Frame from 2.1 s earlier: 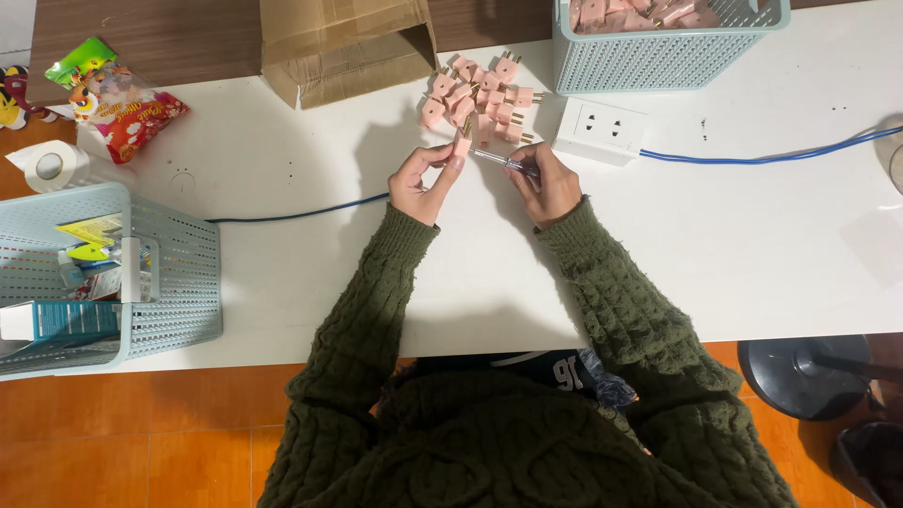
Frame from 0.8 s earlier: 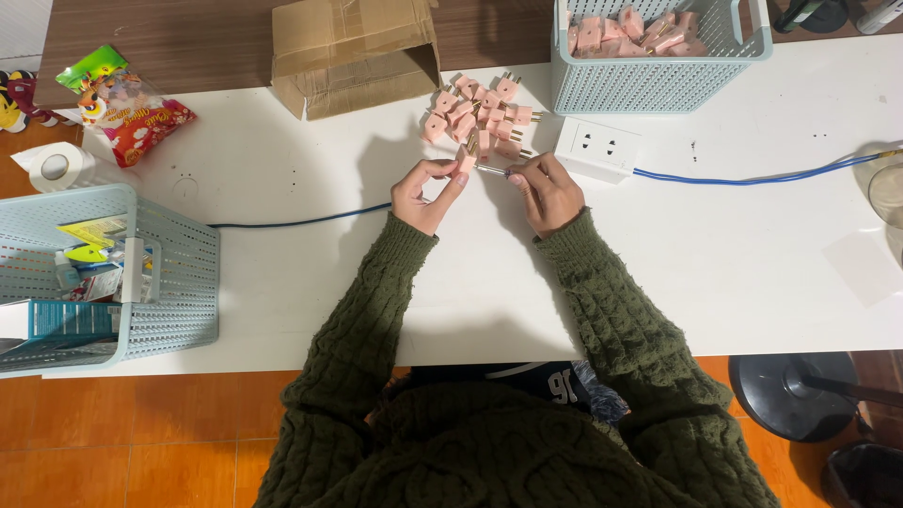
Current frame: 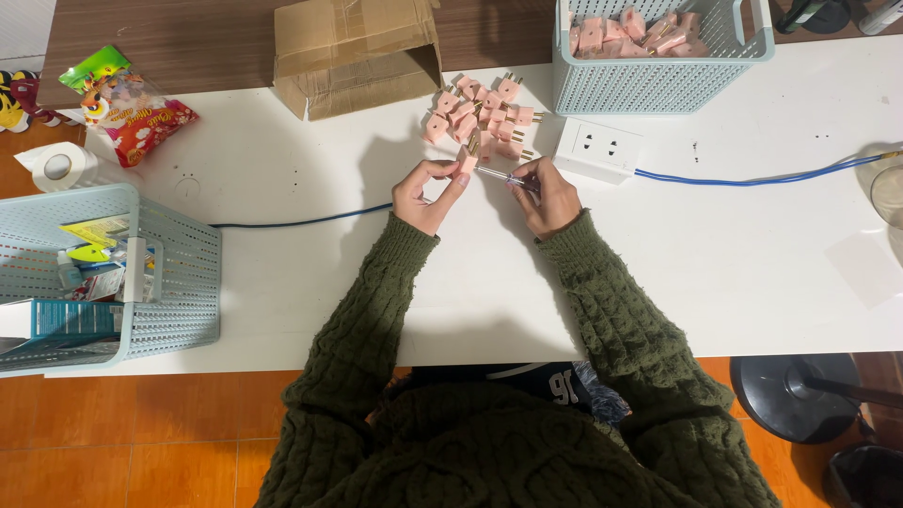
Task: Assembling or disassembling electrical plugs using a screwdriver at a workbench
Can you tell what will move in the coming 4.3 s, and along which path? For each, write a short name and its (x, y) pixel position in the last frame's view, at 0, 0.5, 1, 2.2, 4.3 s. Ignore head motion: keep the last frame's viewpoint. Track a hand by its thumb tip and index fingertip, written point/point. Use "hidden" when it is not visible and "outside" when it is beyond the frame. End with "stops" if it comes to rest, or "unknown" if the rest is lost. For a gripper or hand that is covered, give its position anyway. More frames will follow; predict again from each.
clear-handled screwdriver: (509, 178) (510, 180) (509, 180) (496, 192) (495, 220)
left hand: (466, 179)/(457, 171) (466, 178)/(455, 170) (466, 178)/(457, 170) (448, 175)/(445, 167) (425, 205)/(413, 210)
right hand: (509, 185)/(519, 175) (506, 187)/(517, 176) (505, 186)/(514, 175) (495, 193)/(498, 200) (431, 124)/(427, 129)

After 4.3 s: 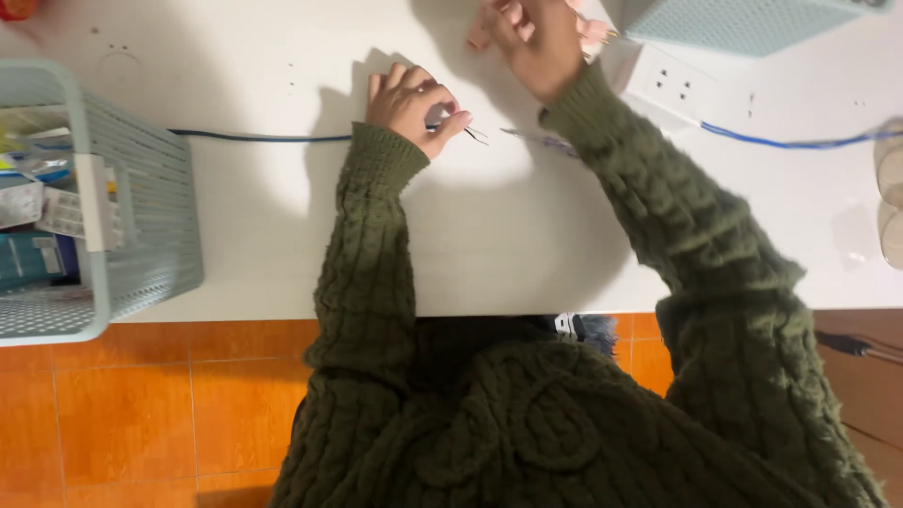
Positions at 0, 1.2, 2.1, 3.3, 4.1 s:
clear-handled screwdriver: (547, 143) hidden hidden (587, 112) (655, 82)
pink electrical plug: (538, 47) (538, 47) (538, 47) (538, 47) (510, 111)
blue wire with stripped end: (303, 138) (366, 140) (365, 138) (328, 104) (328, 104)
left hand: (467, 114)/(446, 119) (530, 108)/(518, 119) (527, 104)/(516, 117) (500, 70)/(498, 55) (506, 122)/(519, 94)
right hand: (484, 3)/(477, 10) (543, 130)/(552, 115) (548, 127)/(559, 114) (576, 117)/(587, 109) (663, 86)/(691, 42)

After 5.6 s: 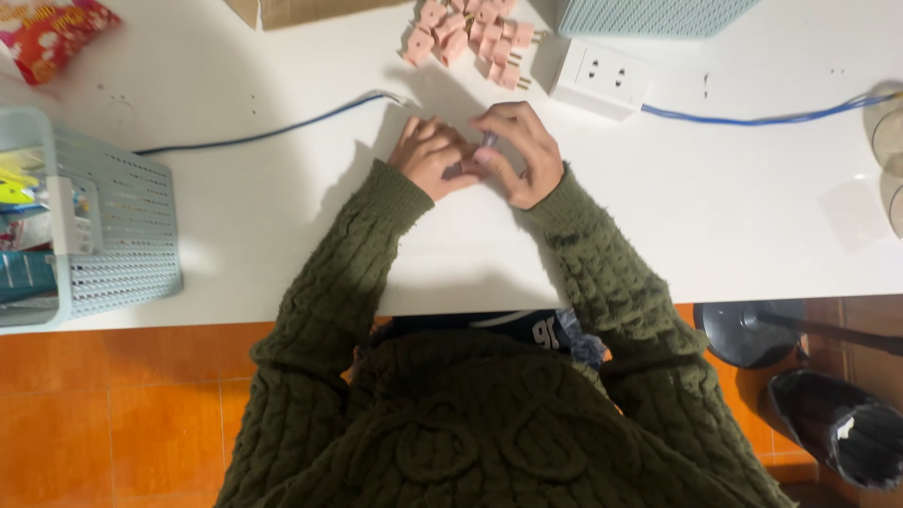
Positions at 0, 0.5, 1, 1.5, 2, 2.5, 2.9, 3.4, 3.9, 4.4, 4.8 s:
right hand: (477, 151)/(473, 120) (481, 155)/(464, 138) (475, 166)/(468, 135) (478, 158)/(473, 132) (487, 158)/(473, 131) (483, 162)/(474, 139) (490, 163)/(480, 134) (495, 156)/(482, 125) (478, 161)/(474, 129) (486, 157)/(480, 127) (492, 157)/(483, 128)

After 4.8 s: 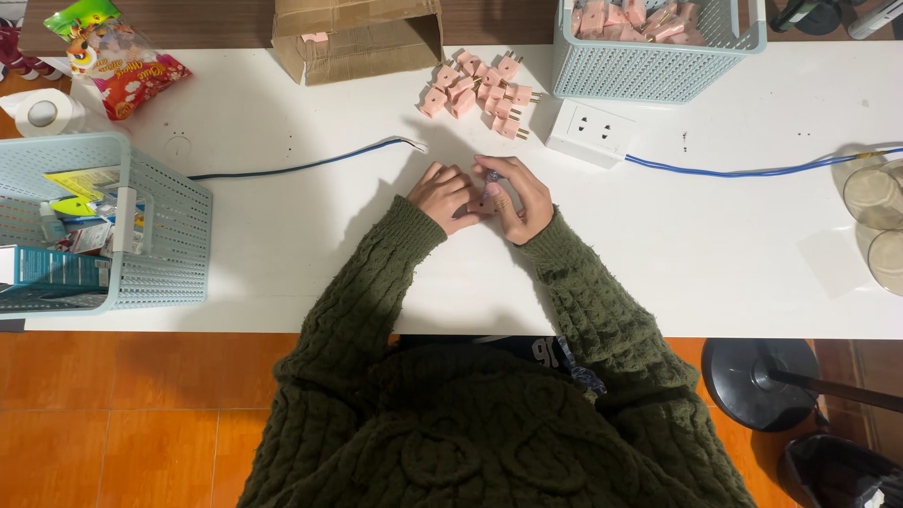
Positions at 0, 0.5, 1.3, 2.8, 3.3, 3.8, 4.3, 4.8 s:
clear-handled screwdriver: (492, 178) (538, 149) (532, 205) (506, 204) (518, 190) (532, 174) (526, 155) (526, 145)
pink electrical plug: (481, 203) (485, 195) (425, 142) (471, 199) stops
pink plug cover: hidden hidden hidden hidden (482, 186) (501, 169) stops
left hand: (485, 216)/(473, 199) (485, 198)/(482, 187) (407, 127)/(423, 115) (472, 182)/(483, 169) (466, 184)/(465, 169) (477, 217)/(473, 197) (478, 216)/(474, 198) (477, 206)/(471, 191)
right hand: (486, 184)/(479, 160) (537, 157)/(536, 122) (483, 209)/(472, 204) (470, 213)/(479, 190) (482, 202)/(487, 180) (499, 178)/(508, 153) (520, 159)/(511, 128) (518, 152)/(522, 127)

